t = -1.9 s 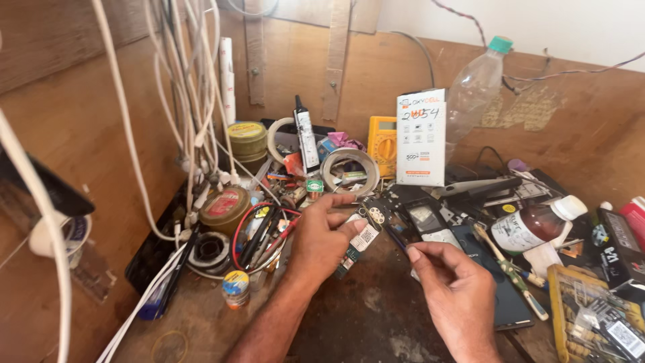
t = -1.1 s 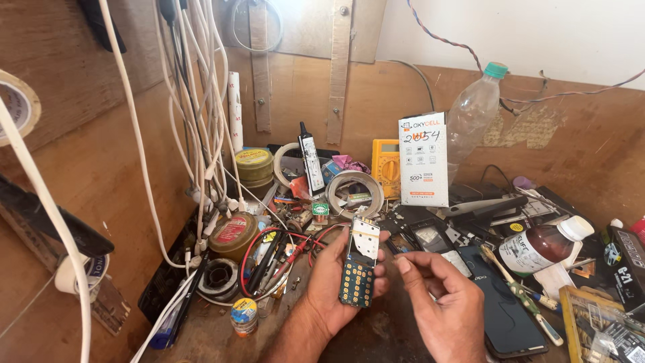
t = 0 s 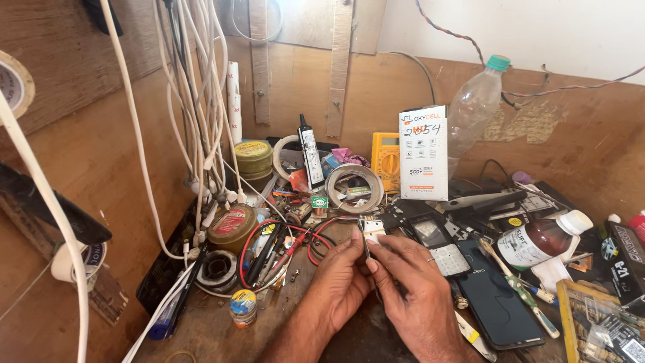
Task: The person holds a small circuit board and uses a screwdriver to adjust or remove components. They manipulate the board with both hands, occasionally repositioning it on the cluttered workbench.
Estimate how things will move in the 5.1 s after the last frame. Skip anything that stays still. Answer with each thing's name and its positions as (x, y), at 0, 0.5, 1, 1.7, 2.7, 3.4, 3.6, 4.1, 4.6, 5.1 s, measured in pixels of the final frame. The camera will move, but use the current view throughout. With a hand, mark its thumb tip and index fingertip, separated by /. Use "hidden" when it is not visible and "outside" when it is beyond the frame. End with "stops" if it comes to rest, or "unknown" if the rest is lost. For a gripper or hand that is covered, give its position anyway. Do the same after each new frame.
small phone circuit board: (372, 247) (380, 272) (387, 271) (397, 268) (395, 267) (388, 265) (385, 264) (384, 263) (386, 266) (386, 256)
thin rubber band: (374, 231) (387, 241) (393, 245) (407, 241) (418, 235) (420, 246) stops
left hand: (356, 231)/(372, 233) (365, 230)/(394, 246) (397, 255)/(404, 254) (399, 260)/(407, 265) (398, 254)/(400, 230) (394, 248)/(402, 237) (382, 231)/(399, 238) (376, 231)/(393, 237) (390, 241)/(400, 241) (389, 231)/(402, 235)
right hand: (373, 265)/(375, 245) (394, 242)/(400, 239) (403, 247)/(408, 246) (409, 234)/(412, 242) (430, 228)/(421, 233) (428, 247)/(424, 238) (432, 249)/(425, 237) (431, 248)/(429, 233) (413, 246)/(411, 248) (416, 256)/(410, 251)

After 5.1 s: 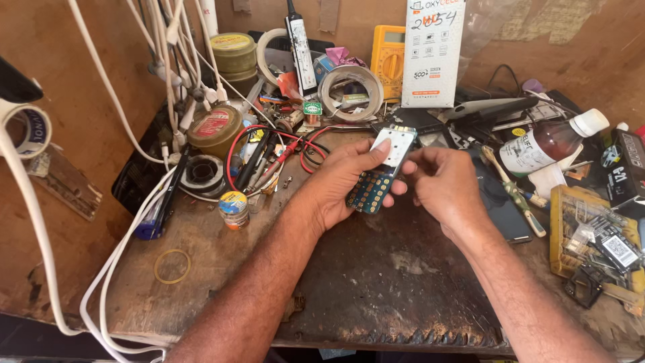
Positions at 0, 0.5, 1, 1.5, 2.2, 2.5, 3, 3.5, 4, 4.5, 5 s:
small phone circuit board: (382, 169) (392, 185) (390, 196) (378, 194) (382, 191) (383, 184) (388, 169) (375, 149) (375, 144) (374, 141) (384, 141)
thin rubber band: (414, 164) (413, 162) (413, 160) (402, 180) (397, 181) (402, 174) (396, 165) (378, 142) (377, 134) (374, 130) hidden
left hand: (386, 143)/(400, 148) (398, 175)/(406, 166) (399, 194)/(404, 185) (398, 188)/(401, 185) (401, 186)/(397, 184) (398, 180)/(399, 174) (383, 149)/(397, 166) (348, 129)/(382, 138) (353, 139)/(373, 123) (354, 136)/(367, 119) (382, 151)/(362, 123)
right hand: (412, 172)/(405, 167) (441, 142)/(425, 155) (433, 154)/(413, 151) (407, 185)/(405, 201) (404, 185)/(401, 182) (426, 170)/(426, 163) (419, 169)/(417, 164) (414, 173)/(415, 166) (410, 178)/(411, 170) (410, 180)/(411, 173) (408, 180)/(406, 175)

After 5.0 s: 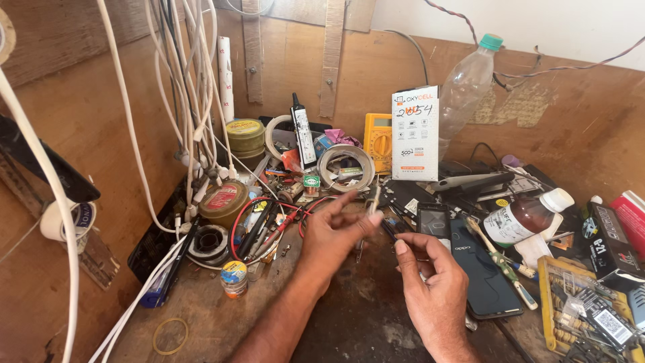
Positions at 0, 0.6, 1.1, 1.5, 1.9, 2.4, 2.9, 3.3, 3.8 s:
small phone circuit board: (369, 220) (385, 228) (380, 236) (360, 254) (345, 240) (329, 240) (339, 244) (327, 252) (327, 252)
whitish tape roll: (346, 168) (346, 168) (346, 168) (346, 168) (346, 168) (346, 168) (346, 168) (342, 164) (340, 135)
left hand: (376, 218)/(358, 190) (393, 245)/(365, 186) (343, 231)/(347, 226) (372, 236)/(373, 230) (333, 223)/(324, 194) (332, 252)/(308, 221) (344, 250)/(322, 229) (374, 178)/(357, 178) (347, 143)/(336, 134)
right hand: (402, 245)/(401, 241) (414, 229)/(406, 233) (412, 229)/(402, 233) (386, 241)/(377, 239) (413, 230)/(405, 230) (422, 233)/(411, 236) (399, 227)/(396, 225) (384, 232)/(392, 224) (381, 231)/(386, 224)

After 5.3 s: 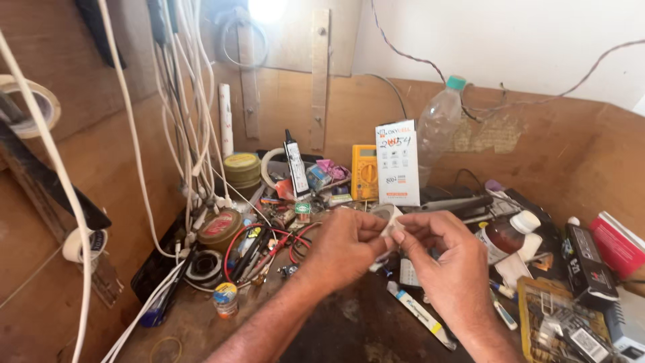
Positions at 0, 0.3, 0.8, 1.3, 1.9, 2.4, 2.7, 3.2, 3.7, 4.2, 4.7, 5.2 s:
whitish tape roll: (383, 230) (383, 228) (381, 238) (375, 246) (374, 248) (370, 250) (368, 248) (368, 242) (368, 242) (370, 241) (368, 243) (371, 234)
left hand: (396, 240)/(394, 234) (393, 244)/(390, 235) (385, 254)/(385, 243) (381, 249)/(380, 252) (375, 252)/(378, 254) (377, 252)/(371, 255) (370, 248)/(367, 251) (372, 242)/(367, 244) (376, 249)/(379, 244) (372, 245)/(378, 244) (375, 251)/(380, 242) (365, 243)/(373, 240)
right hand: (400, 234)/(404, 224) (396, 236)/(404, 233) (392, 243)/(394, 243) (392, 248)/(393, 250) (390, 249)/(392, 250) (387, 250)/(392, 248) (382, 250)/(387, 251) (380, 250)/(384, 251) (385, 245)/(388, 248) (389, 246)/(390, 244) (382, 247)/(386, 250) (392, 239)/(394, 240)

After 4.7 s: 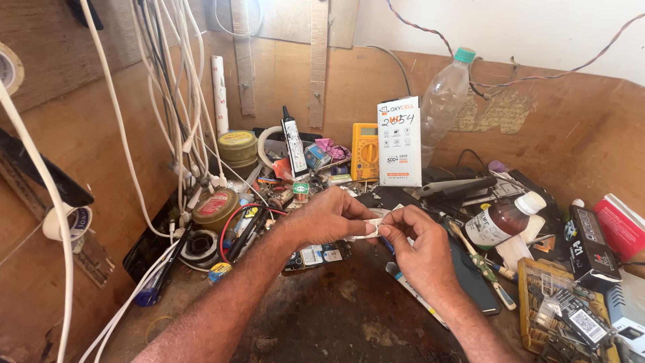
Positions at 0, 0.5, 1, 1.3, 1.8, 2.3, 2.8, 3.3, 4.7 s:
small phone circuit board: (316, 256) (316, 256) (316, 256) (316, 256) (316, 256) (316, 256) (316, 256) (316, 256) (331, 248)
whitish tape roll: (367, 224) (370, 215) (343, 163) (319, 162) stops
small piece of tape: hidden (397, 209) hidden hidden hidden (375, 210) (373, 221) (371, 230) (375, 231)
left hand: (374, 232)/(380, 224) (364, 224)/(373, 221) (347, 178)/(349, 162) (321, 185)/(331, 177) (319, 182)/(332, 159) (354, 211)/(354, 193) (363, 222)/(353, 194) (362, 234)/(352, 195) (340, 270)/(329, 235)
right hand: (381, 228)/(386, 231) (392, 220)/(394, 221) (402, 234)/(407, 228) (385, 244)/(394, 239) (385, 242)/(381, 240) (401, 209)/(379, 217) (391, 218)/(378, 219) (377, 230)/(383, 226) (383, 230)/(388, 233)

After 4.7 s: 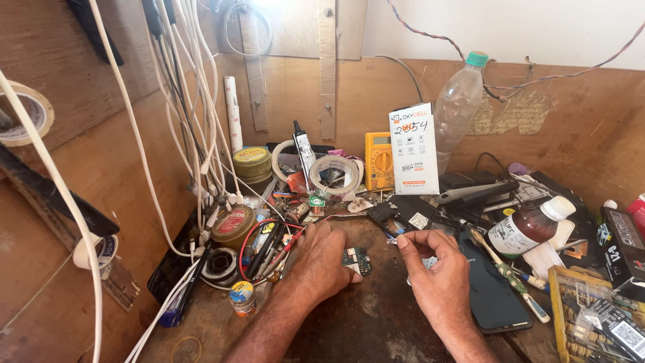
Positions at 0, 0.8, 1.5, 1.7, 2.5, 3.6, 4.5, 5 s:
small phone circuit board: (350, 262) (344, 254) (349, 264) (351, 272) (353, 274) stops
small piece of tape: (393, 241) (404, 238) (399, 242) (392, 246) (389, 253) stops
left hand: (359, 282)/(346, 246) (330, 208)/(357, 242) (365, 243)/(377, 241) (370, 254)/(375, 252) (377, 258)/(383, 252) (382, 258)/(379, 252) stops
right hand: (401, 240)/(406, 242) (412, 236)/(417, 238) (410, 240)/(408, 241) (401, 244)/(398, 248) (393, 250)/(397, 257) (390, 250)/(395, 256) (397, 248)/(395, 253) (396, 250)/(393, 253)

